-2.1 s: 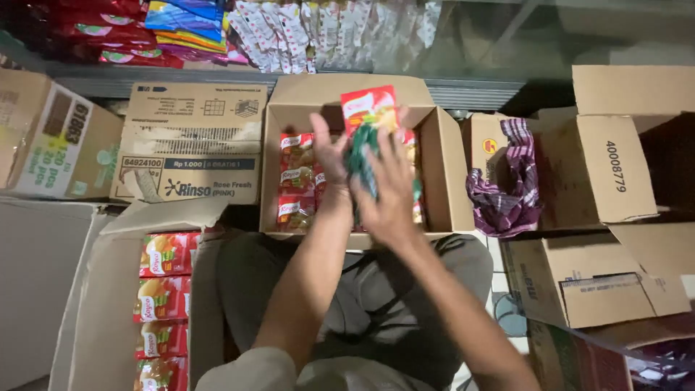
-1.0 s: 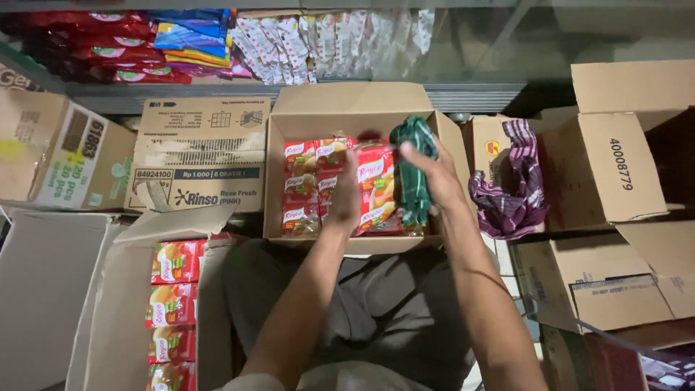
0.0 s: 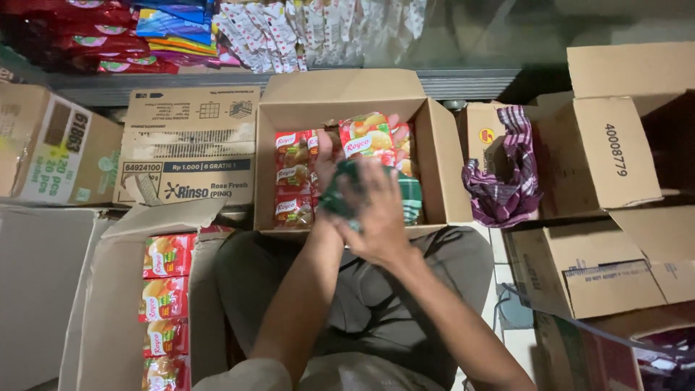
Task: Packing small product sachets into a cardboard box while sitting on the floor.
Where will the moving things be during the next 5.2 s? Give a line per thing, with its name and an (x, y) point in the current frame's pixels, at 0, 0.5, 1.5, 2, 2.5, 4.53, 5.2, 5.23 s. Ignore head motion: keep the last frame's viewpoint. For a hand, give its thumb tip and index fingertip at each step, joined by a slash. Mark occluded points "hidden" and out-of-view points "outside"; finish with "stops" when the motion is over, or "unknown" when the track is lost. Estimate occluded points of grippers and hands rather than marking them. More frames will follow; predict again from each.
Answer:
green checked cloth: (364, 191) (381, 167) (368, 147) (368, 146) (409, 183) (397, 119) (394, 155) (394, 157)
strip of red Royco sachets: (366, 147) (355, 164) (346, 158) (352, 159) (373, 183) (363, 182) (378, 100) (380, 103)
left hand: (316, 136)/(382, 116) (328, 152)/(359, 149) (296, 149)/(346, 123) (325, 137)/(363, 134) (359, 160)/(381, 164) (357, 140)/(364, 135) (309, 91)/(374, 51) (310, 92)/(376, 54)
right hand: (328, 218)/(337, 179) (359, 172)/(369, 140) (359, 159)/(365, 133) (352, 156)/(355, 129) (399, 154)/(406, 146) (364, 127)/(371, 90) (428, 127)/(405, 108) (429, 125)/(405, 108)

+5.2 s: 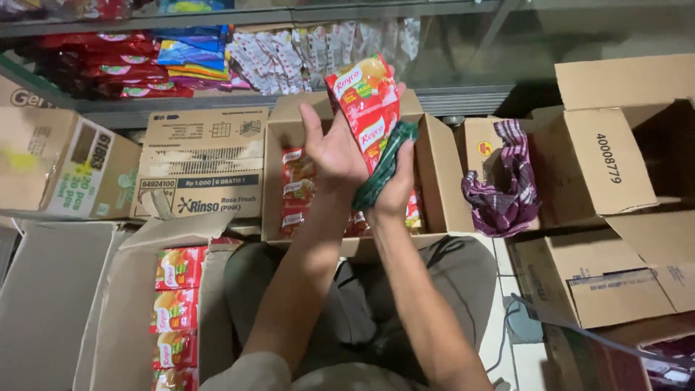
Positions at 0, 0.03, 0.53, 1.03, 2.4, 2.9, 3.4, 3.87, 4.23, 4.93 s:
green checked cloth: (384, 165) (385, 167) (403, 149) (416, 156) (362, 185) (389, 163) (382, 140) (381, 160) (405, 156) (399, 171)
strip of red Royco sachets: (366, 114) (367, 116) (372, 148) (379, 171) (360, 130) (368, 130) (363, 219) (357, 131) (374, 138) (365, 155)
left hand: (300, 107)/(361, 71) (302, 108)/(363, 73) (325, 139)/(370, 127) (350, 162)/(383, 168) (301, 124)/(368, 104) (311, 136)/(358, 132) (304, 145)/(345, 132) (299, 134)/(351, 101) (378, 149)/(358, 140) (347, 145)/(367, 145)
right hand: (414, 138)/(393, 121) (415, 136)/(393, 121) (410, 155)/(420, 122) (432, 119)/(422, 116) (320, 218)/(335, 174) (336, 184)/(340, 148) (355, 143)/(361, 113) (374, 165)/(402, 140) (405, 151)/(435, 128) (382, 157)/(411, 125)

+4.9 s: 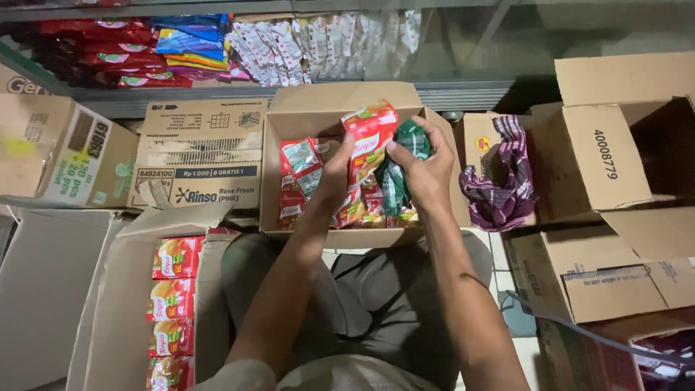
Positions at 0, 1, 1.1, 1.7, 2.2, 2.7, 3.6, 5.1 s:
green checked cloth: (402, 163) (384, 181) (394, 175) (380, 178) (386, 176) (379, 167) (405, 161) (379, 151)
strip of red Royco sachets: (368, 147) (348, 142) (350, 124) (366, 136) (348, 140) (342, 160) (366, 170) (338, 141)
left hand: (350, 136)/(370, 137) (318, 85)/(368, 96) (309, 78)/(368, 80) (326, 134)/(359, 137) (322, 156)/(360, 150) (295, 167)/(335, 151) (351, 171)/(374, 161) (303, 143)/(347, 132)
right hand: (385, 148)/(415, 117) (357, 171)/(377, 133) (374, 158)/(403, 126) (338, 202)/(348, 156) (342, 181)/(344, 151) (357, 170)/(365, 140) (416, 134)/(413, 123) (356, 164)/(364, 127)

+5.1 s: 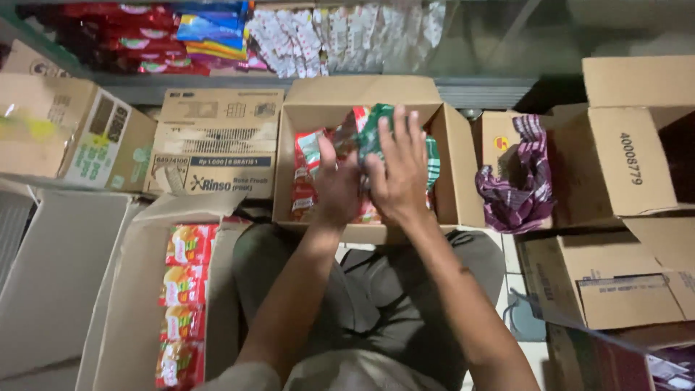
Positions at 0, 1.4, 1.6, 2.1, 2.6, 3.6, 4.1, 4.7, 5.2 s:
green checked cloth: (393, 147) (394, 147) (386, 171) (399, 172) (404, 183) (379, 251) (392, 194) (387, 189) (426, 149)
strip of red Royco sachets: (351, 136) (343, 140) (350, 135) (374, 151) (383, 161) (350, 234) (353, 185) (352, 159) (346, 137)
left hand: (316, 137)/(361, 126) (307, 147)/(364, 130) (292, 143)/(349, 119) (375, 140)/(377, 133) (410, 303)/(425, 299) (418, 312)/(426, 339) (316, 158)/(343, 169) (328, 138)/(335, 119) (288, 134)/(320, 114)
right hand: (369, 160)/(378, 122) (355, 164)/(353, 136) (354, 191)/(351, 165) (385, 155)/(408, 136) (399, 163)/(413, 148) (361, 242)/(383, 218) (364, 197)/(384, 163) (359, 184)/(367, 169) (423, 147)/(440, 133)

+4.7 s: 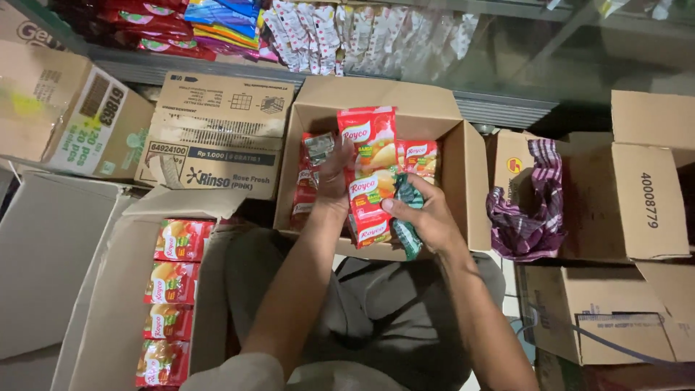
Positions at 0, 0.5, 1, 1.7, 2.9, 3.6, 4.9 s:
green checked cloth: (406, 212) (457, 179) (409, 194) (396, 184) (413, 183) (424, 159) (386, 181)
strip of red Royco sachets: (370, 174) (365, 148) (375, 240) (368, 232) (385, 139) (384, 136) (353, 187)
left hand: (346, 147)/(355, 126) (304, 138)/(341, 119) (348, 173)/(371, 174) (313, 167)/(357, 159) (382, 145)/(383, 147) (384, 147)/(384, 124) (385, 211)/(391, 195)
right hand: (378, 204)/(387, 188) (455, 177)/(474, 164) (377, 205)/(379, 169) (357, 200)/(363, 163) (405, 152)/(421, 134) (420, 149)/(441, 113) (369, 158)/(377, 143)

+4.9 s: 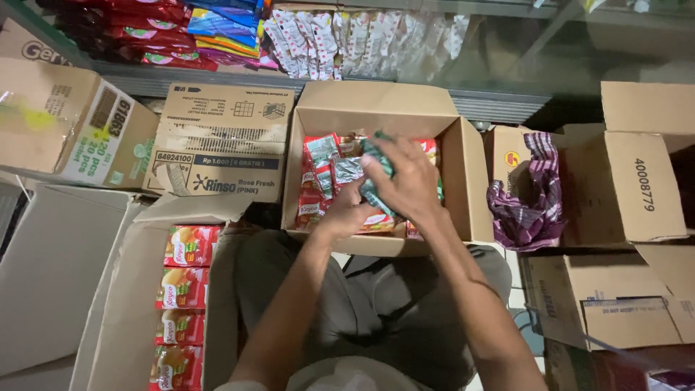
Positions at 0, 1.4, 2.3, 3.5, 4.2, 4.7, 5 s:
green checked cloth: (386, 177) (416, 230) (350, 216) (358, 200) (390, 231) (401, 268) (361, 241)
strip of red Royco sachets: (353, 185) (345, 194) (345, 173) (353, 226) (359, 212) (347, 209) (350, 191)
left hand: (386, 207)/(391, 191) (309, 163)/(339, 161) (311, 210)/(327, 177) (323, 190)/(345, 179) (331, 197)/(346, 182) (315, 146)/(345, 140) (319, 154)/(352, 150)
right hand: (367, 156)/(375, 141) (378, 244)/(371, 228) (334, 217)/(328, 186) (341, 184)/(337, 163) (376, 206)/(381, 190) (385, 241)/(387, 224) (369, 229)/(375, 195)

